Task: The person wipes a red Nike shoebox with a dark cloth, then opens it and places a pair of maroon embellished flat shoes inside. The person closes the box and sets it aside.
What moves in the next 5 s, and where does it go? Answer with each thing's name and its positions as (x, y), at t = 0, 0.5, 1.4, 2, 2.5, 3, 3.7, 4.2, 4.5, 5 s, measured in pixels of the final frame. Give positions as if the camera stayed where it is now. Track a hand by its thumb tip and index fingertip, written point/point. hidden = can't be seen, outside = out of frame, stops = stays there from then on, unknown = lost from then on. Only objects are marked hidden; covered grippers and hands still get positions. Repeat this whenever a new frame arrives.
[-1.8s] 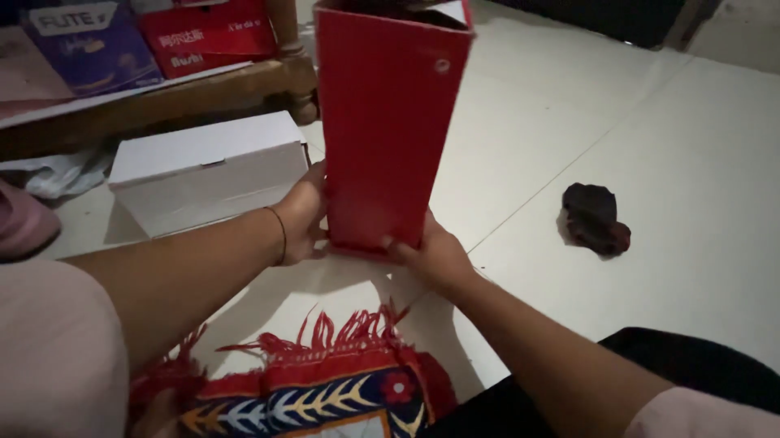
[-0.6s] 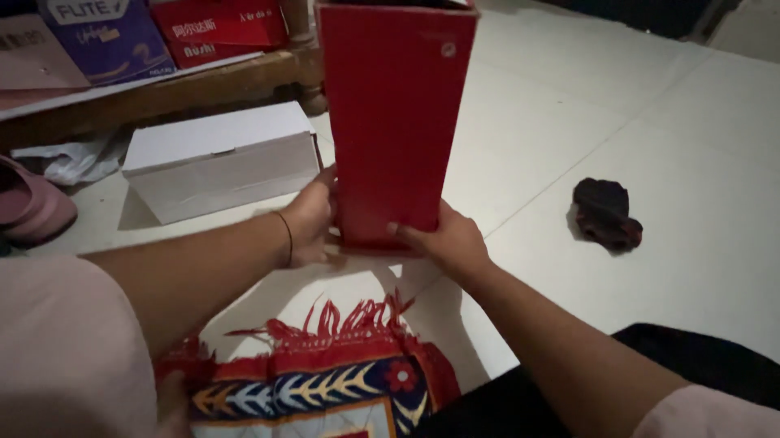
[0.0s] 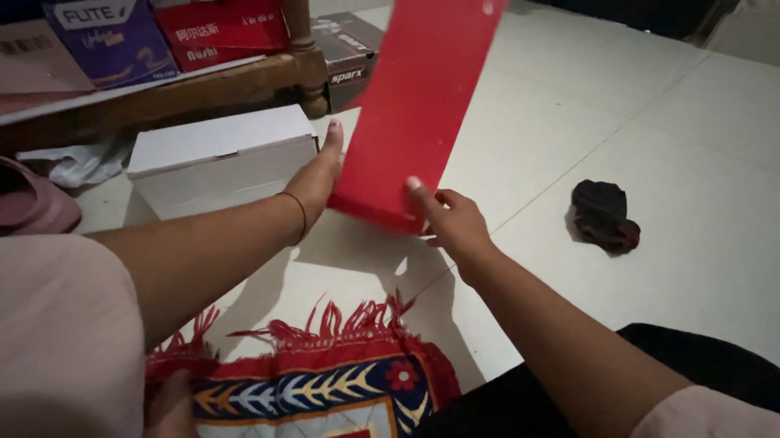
red Nike shoebox: (414, 109) (415, 153) (434, 121) (426, 91) (423, 52) outside (453, 76) (403, 141) (398, 141) (424, 76)
left hand: (335, 124)/(349, 156) (349, 180)/(335, 161) (310, 101)/(321, 152) (329, 79)/(348, 129) (338, 73)/(365, 106) (333, 45)/(356, 65) (341, 158)/(352, 158) (338, 206)/(344, 221) (339, 195)/(348, 216) (351, 142)/(373, 151)
right hand: (411, 184)/(421, 204) (413, 187)/(423, 210) (415, 178)/(424, 203) (406, 190)/(431, 202) (398, 173)/(434, 176) (406, 135)/(438, 118) (395, 214)/(406, 196) (389, 243)/(417, 238) (398, 248)/(421, 237) (399, 190)/(417, 193)

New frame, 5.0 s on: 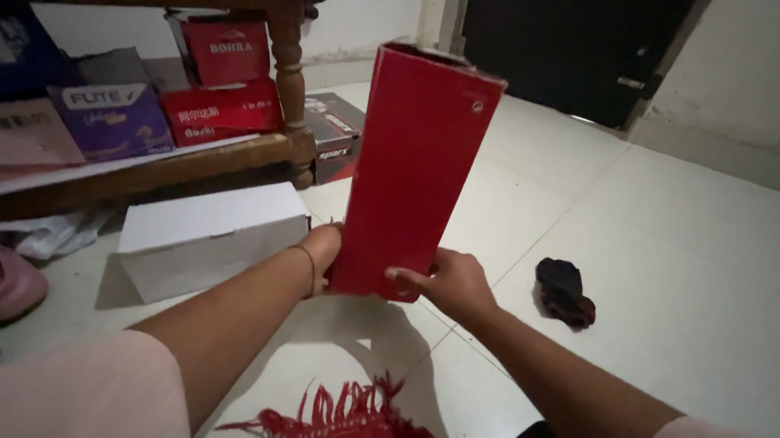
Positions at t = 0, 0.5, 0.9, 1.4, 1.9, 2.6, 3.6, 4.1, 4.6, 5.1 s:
red Nike shoebox: (412, 176) (426, 46) outside outside outside (417, 69) (441, 213) (424, 223) (405, 223) (416, 191)
left hand: (344, 229)/(363, 235) (374, 102)/(388, 120) outside outside (344, 8)/(373, 21) (354, 98)/(369, 125) (369, 192)/(387, 215) (371, 246)/(380, 268) (370, 279)/(370, 294) (385, 232)/(368, 255)
right hand: (390, 277)/(405, 277) (423, 140)/(446, 143) outside/(475, 9) (425, 1)/(451, 45) (405, 38)/(433, 89) (405, 161)/(439, 160) (410, 263)/(426, 256) (406, 290)/(423, 297) (409, 290)/(429, 290) (422, 250)/(447, 280)

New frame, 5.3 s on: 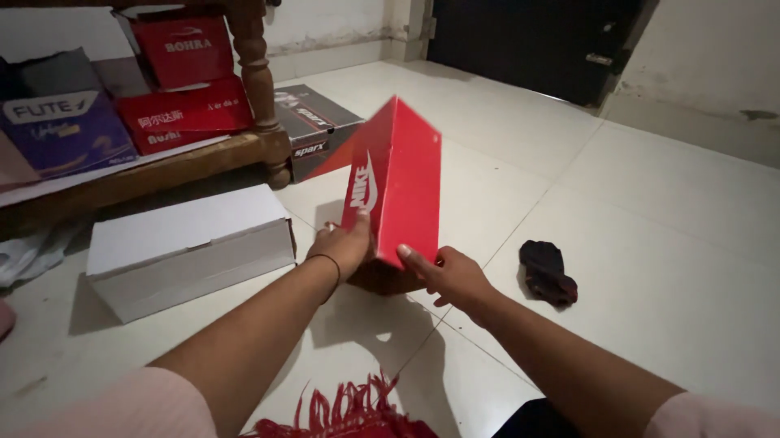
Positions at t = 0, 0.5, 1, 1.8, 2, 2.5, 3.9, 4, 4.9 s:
red Nike shoebox: (396, 189) (378, 201) (358, 198) (360, 191) (355, 184) stops
maroon embellished flat shoe: hidden hidden hidden hidden hidden outside outside outside (9, 230)
left hand: (363, 209)/(347, 234) (378, 219)/(367, 236) (362, 239)/(349, 242) (323, 256)/(301, 254) (264, 251)/(252, 262) outside outside outside outside
right hand: (403, 251)/(425, 274) (429, 234)/(429, 245) (417, 234)/(416, 214) (356, 246)/(354, 250) (295, 243)/(290, 246) outside outside outside (18, 194)/(40, 210)

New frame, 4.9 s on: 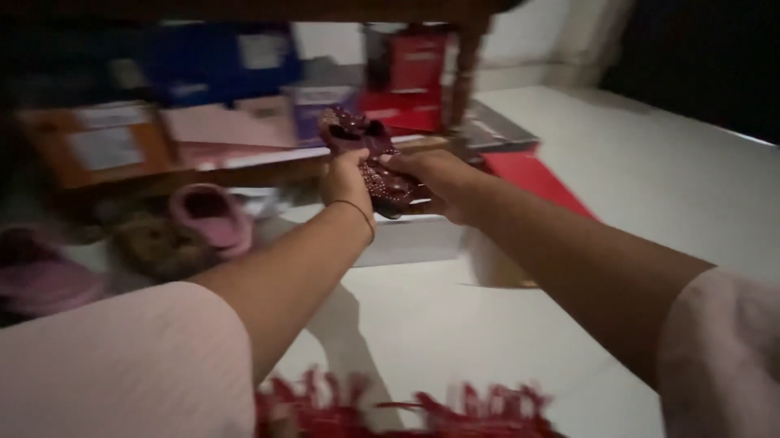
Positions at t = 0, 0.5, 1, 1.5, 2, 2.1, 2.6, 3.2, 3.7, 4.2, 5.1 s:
maroon embellished flat shoe: (350, 136) (583, 230) (566, 289) (554, 300) (527, 303) (522, 313) (563, 312) (564, 313) (564, 313) (564, 313) (544, 298)
maroon embellished flat shoe: (388, 180) (679, 300) (673, 318) (657, 313) (729, 293) (763, 287) (764, 271) (779, 260) outside outside (695, 310)
left hand: (360, 148)/(354, 150) (560, 195)/(548, 206) (535, 265)/(529, 269) (525, 283)/(516, 291) (475, 278)/(467, 298) (469, 285)/(453, 294) (583, 347)/(556, 298) (586, 357)/(562, 300) (581, 355)/(558, 300) (586, 356)/(561, 301) (523, 265)/(496, 269)
right hand: (386, 159)/(383, 172) (691, 285)/(659, 270) (710, 303)/(686, 307) (723, 311)/(695, 310) (771, 282)/outside outside (756, 279)/(772, 258) (771, 276)/outside outside (779, 281)/outside (716, 315)/(708, 308)

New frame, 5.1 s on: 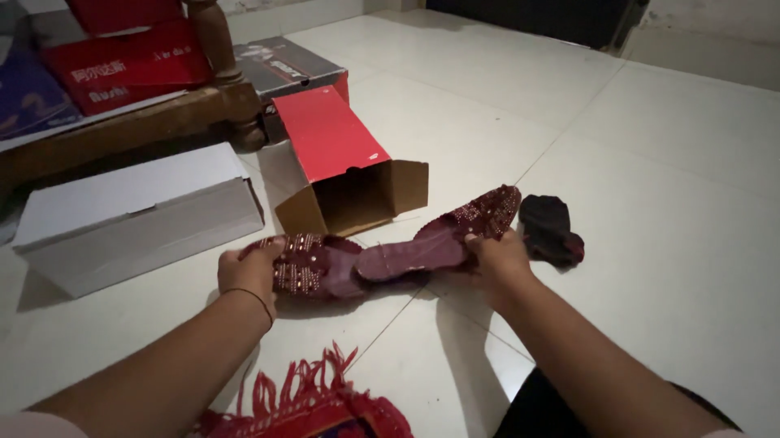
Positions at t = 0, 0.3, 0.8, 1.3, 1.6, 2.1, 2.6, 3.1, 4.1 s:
maroon embellished flat shoe: (323, 268) (323, 245) (326, 179) (370, 174) (359, 171) (361, 173) (346, 261) (362, 295) (357, 295)
maroon embellished flat shoe: (445, 240) (445, 238) (482, 219) (475, 222) (476, 220) (476, 220) (481, 221) (464, 232) (452, 230)
left hand: (282, 241)/(262, 251) (311, 219)/(324, 221) (317, 168)/(304, 164) (361, 173)/(353, 178) (354, 166)/(343, 176) (352, 169)/(340, 171) (318, 244)/(316, 251) (336, 278)/(298, 280) (345, 281)/(324, 274)
right hand: (468, 236)/(465, 230) (464, 237)/(471, 223) (496, 219)/(505, 209) (491, 223)/(500, 210) (490, 222)/(499, 209) (490, 223)/(497, 206) (498, 226)/(497, 219) (485, 232)/(479, 228) (472, 229)/(468, 219)

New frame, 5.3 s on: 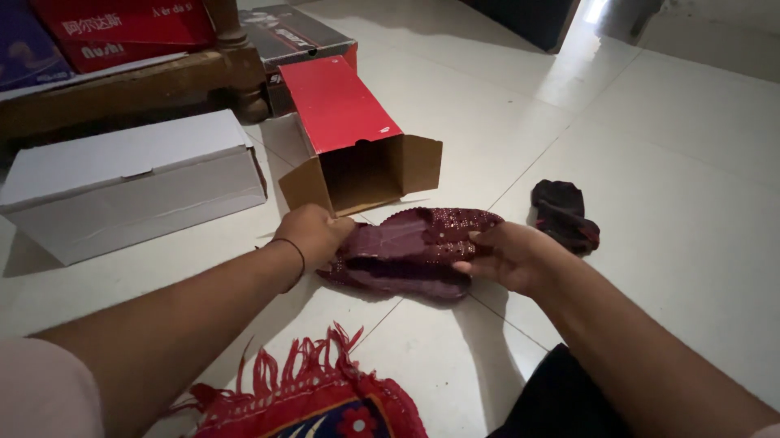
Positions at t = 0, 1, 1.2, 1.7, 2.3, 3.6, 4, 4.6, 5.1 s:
red Nike shoebox: (341, 119) (341, 119) (341, 119) (341, 119) (339, 127) (357, 147) (345, 148) (346, 149) (348, 133)
maroon embellished flat shoe: (366, 277) (323, 227) (328, 229) (382, 213) (391, 190) hidden hidden hidden hidden
maroon embellished flat shoe: (420, 240) (405, 269) (411, 269) (474, 243) (434, 206) (413, 223) (406, 215) hidden hidden
left hand: (351, 222)/(338, 248) (325, 235)/(308, 245) (323, 248)/(315, 247) (334, 208)/(261, 191) (345, 190)/(343, 190) (362, 242)/(363, 246) (366, 244)/(369, 242) (366, 246)/(368, 249) (394, 228)/(377, 163)
right hand: (475, 234)/(466, 234) (427, 274)/(418, 255) (436, 271)/(419, 250) (499, 240)/(474, 218) (462, 207)/(446, 188) (430, 235)/(429, 250) (425, 219)/(424, 208) (476, 206)/(495, 199) (457, 194)/(467, 177)

